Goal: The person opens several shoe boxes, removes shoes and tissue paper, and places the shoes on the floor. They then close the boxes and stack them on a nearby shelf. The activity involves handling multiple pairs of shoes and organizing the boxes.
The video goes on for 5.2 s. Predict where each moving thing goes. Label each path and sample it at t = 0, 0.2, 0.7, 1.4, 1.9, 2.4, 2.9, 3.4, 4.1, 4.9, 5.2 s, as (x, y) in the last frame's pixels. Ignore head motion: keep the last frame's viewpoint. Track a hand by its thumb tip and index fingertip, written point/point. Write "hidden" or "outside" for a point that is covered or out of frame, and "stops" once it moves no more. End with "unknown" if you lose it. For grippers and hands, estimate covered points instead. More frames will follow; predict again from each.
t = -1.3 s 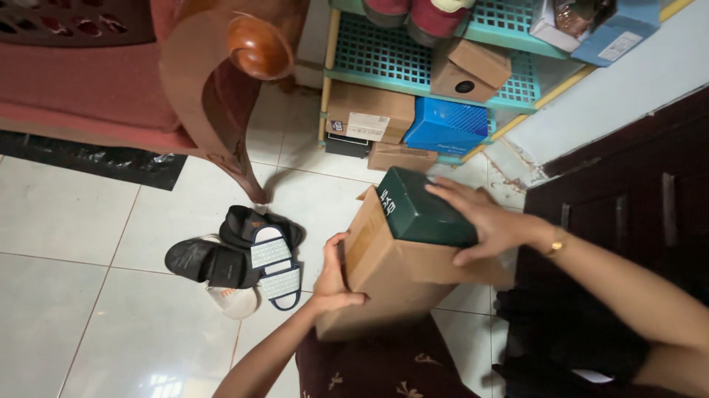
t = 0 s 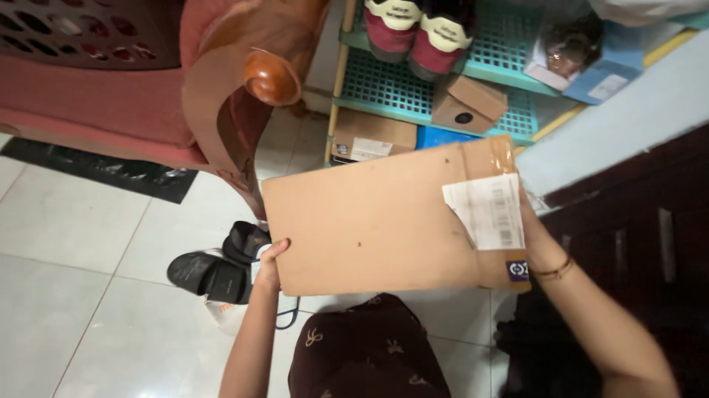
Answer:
brown cardboard shipping box: (393, 223) (391, 232) (357, 234) (358, 254) (313, 242) stops
green and black Raingel shoe box: hidden hidden (527, 234) (547, 233) (381, 248) (395, 241) (388, 267) (389, 277) (383, 271) stops
white printed tissue paper: hidden hidden hidden hidden hidden (407, 217) (407, 217) (400, 238) (402, 305) (392, 312) (392, 312)
tan hiking shoe with dark toe: hidden hidden hidden hidden hidden hidden (342, 249) (342, 249) (342, 249) (376, 242) (374, 243)
left hand: (285, 242)/(303, 231) (281, 240)/(297, 224) (253, 241)/(273, 214) (303, 265)/(295, 245) (318, 220)/(318, 222) (296, 226)/(314, 222) (335, 294)/(329, 288) (333, 279)/(326, 282) (393, 283)/(381, 255) (388, 299)/(371, 262) (388, 300)/(371, 264)
right hand: (512, 173)/(470, 176) (507, 197)/(475, 194) (576, 226)/(562, 176) (635, 250)/(667, 205) (440, 243)/(444, 225) (494, 228)/(470, 228) (447, 263)/(444, 253) (443, 242)/(443, 229) (437, 284)/(428, 282) (408, 259)/(403, 229) (411, 256)/(403, 229)

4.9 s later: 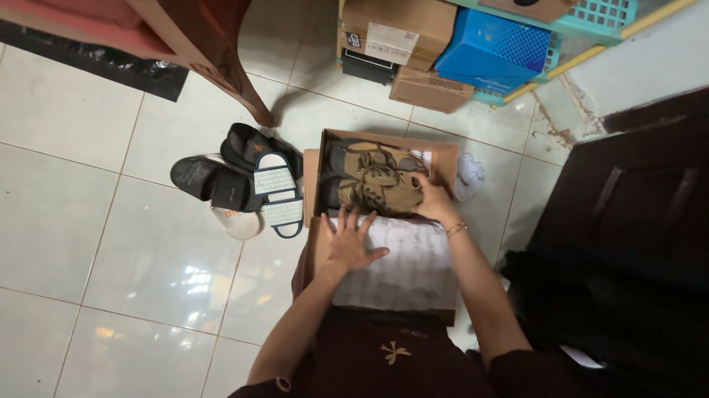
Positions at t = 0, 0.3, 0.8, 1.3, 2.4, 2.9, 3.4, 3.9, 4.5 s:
left hand: (388, 253)/(373, 212) (387, 254)/(372, 214) (386, 253)/(371, 215) (386, 254)/(370, 216) (386, 251)/(367, 216) (392, 214)/(384, 203) (383, 228)/(379, 218) (334, 227)/(333, 218) (299, 219)/(280, 221)
right hand: (414, 208)/(411, 175) (418, 204)/(411, 174) (414, 189)/(408, 173) (422, 182)/(413, 173) (408, 170)/(402, 166) (395, 190)/(391, 183) (409, 198)/(420, 187) (395, 199)/(410, 185) (316, 203)/(317, 190)

